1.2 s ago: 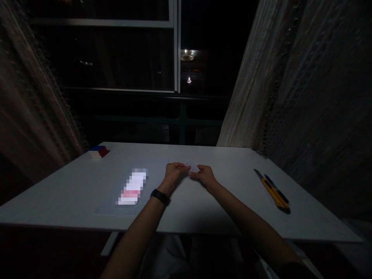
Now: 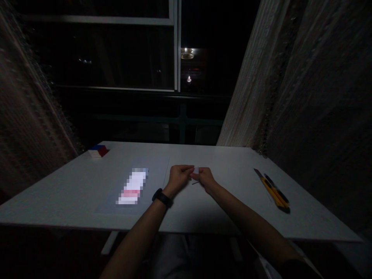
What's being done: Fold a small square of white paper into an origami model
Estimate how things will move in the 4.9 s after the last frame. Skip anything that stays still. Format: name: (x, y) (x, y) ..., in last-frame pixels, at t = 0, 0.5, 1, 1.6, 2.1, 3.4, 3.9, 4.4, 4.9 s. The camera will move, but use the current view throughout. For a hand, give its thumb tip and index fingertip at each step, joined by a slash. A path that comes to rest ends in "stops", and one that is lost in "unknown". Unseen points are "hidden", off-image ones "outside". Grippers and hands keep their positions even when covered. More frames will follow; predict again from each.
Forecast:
right hand: (190, 175)/(191, 175) (189, 179)/(191, 175) (190, 179)/(194, 169) (193, 182)/(196, 171) (191, 177)/(192, 178) (191, 173)/(190, 181) (194, 170)/(193, 176) (192, 172)/(201, 179) (195, 170)/(197, 173)

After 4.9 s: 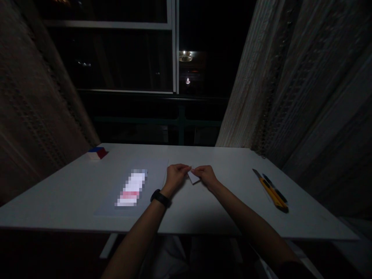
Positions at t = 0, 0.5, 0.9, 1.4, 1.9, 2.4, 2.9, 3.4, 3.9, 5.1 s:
left hand: (192, 168)/(190, 169) (192, 170)/(189, 173) (193, 172)/(192, 176) (196, 174)/(194, 174) (193, 169)/(193, 171) (194, 171)/(194, 172) (193, 169)/(192, 171) (193, 169)/(193, 170) (195, 173)/(192, 170) (190, 165)/(189, 172)
right hand: (191, 171)/(193, 174) (192, 169)/(192, 167) (196, 164)/(196, 166) (195, 166)/(195, 165) (193, 167)/(195, 168) (194, 169)/(195, 171) (195, 167)/(197, 170) (196, 167)/(197, 170) (194, 168)/(195, 172) (193, 170)/(194, 172)

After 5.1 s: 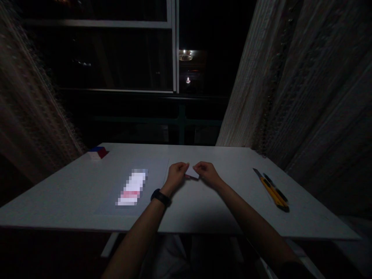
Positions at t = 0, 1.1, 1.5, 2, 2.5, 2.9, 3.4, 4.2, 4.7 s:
left hand: (190, 164)/(189, 171) (189, 164)/(190, 169) (188, 162)/(187, 168) (192, 169)/(190, 168) (193, 167)/(192, 167) (194, 169)/(194, 170) (194, 170)/(194, 171) (191, 167)/(190, 167) (189, 163)/(189, 163)

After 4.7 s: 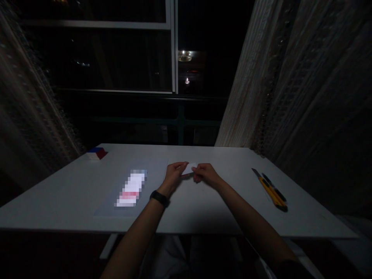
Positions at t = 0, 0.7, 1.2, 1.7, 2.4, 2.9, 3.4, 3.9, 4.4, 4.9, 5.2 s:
small folded white paper: (188, 170) (190, 170) (190, 170) (192, 172) (192, 171) (190, 170) (191, 169) (188, 169) (196, 175) (200, 178) (200, 179)
left hand: (188, 163)/(188, 163) (189, 165)/(190, 166) (186, 163)/(186, 166) (191, 167)/(187, 162) (194, 173)/(192, 169) (188, 167)/(189, 167) (191, 171)/(193, 166) (184, 163)/(185, 164) (188, 169)/(187, 172) (193, 173)/(192, 174) (194, 174)/(193, 175)
right hand: (193, 168)/(197, 174) (195, 166)/(194, 168) (193, 175)/(195, 160) (195, 168)/(194, 164) (197, 162)/(199, 162) (194, 170)/(196, 164) (195, 170)/(194, 166) (194, 175)/(193, 169) (200, 177)/(199, 173) (202, 175)/(198, 170) (202, 175)/(197, 170)

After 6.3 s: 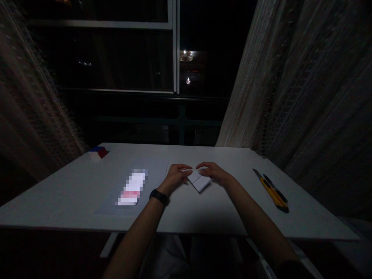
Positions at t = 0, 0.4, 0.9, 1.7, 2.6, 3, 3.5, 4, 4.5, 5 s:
small folded white paper: (199, 180) (199, 179) (198, 186) (195, 172) (189, 167) (189, 170) (194, 175) (195, 176) stops
left hand: (194, 172)/(192, 169) (192, 170)/(193, 169) (196, 175)/(191, 181) (188, 162)/(190, 168) (188, 169)/(189, 166) (190, 167)/(189, 172) (192, 169)/(190, 175) (194, 172)/(193, 175) (194, 174)/(193, 174) (196, 177)/(195, 175)
right hand: (200, 174)/(197, 172) (201, 174)/(201, 175) (198, 178)/(200, 180) (197, 167)/(199, 172) (196, 166)/(196, 172) (191, 173)/(192, 166) (198, 167)/(198, 168) (202, 168)/(200, 171) (203, 171)/(198, 168) (203, 176)/(197, 169)

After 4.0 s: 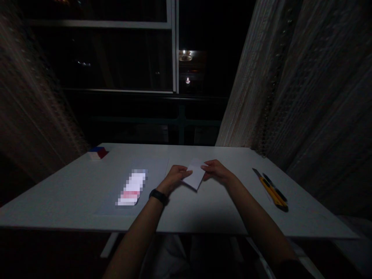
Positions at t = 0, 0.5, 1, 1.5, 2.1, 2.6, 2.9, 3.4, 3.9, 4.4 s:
small folded white paper: (195, 175) (194, 177) (195, 178) (196, 181) (193, 158) (184, 157) (184, 158) (186, 162) (195, 162) (195, 161)
left hand: (194, 172)/(192, 174) (194, 173)/(193, 174) (195, 177)/(194, 175) (194, 177)/(195, 172) (181, 158)/(190, 165) (185, 160)/(187, 165) (189, 163)/(188, 168) (187, 163)/(185, 169) (192, 168)/(191, 171) (192, 169)/(189, 160)
right hand: (202, 168)/(200, 171) (203, 171)/(197, 168) (203, 175)/(197, 168) (206, 177)/(198, 174) (201, 162)/(200, 155) (191, 168)/(189, 162) (190, 168)/(188, 162) (192, 167)/(193, 155) (193, 166)/(196, 168) (193, 163)/(195, 164)

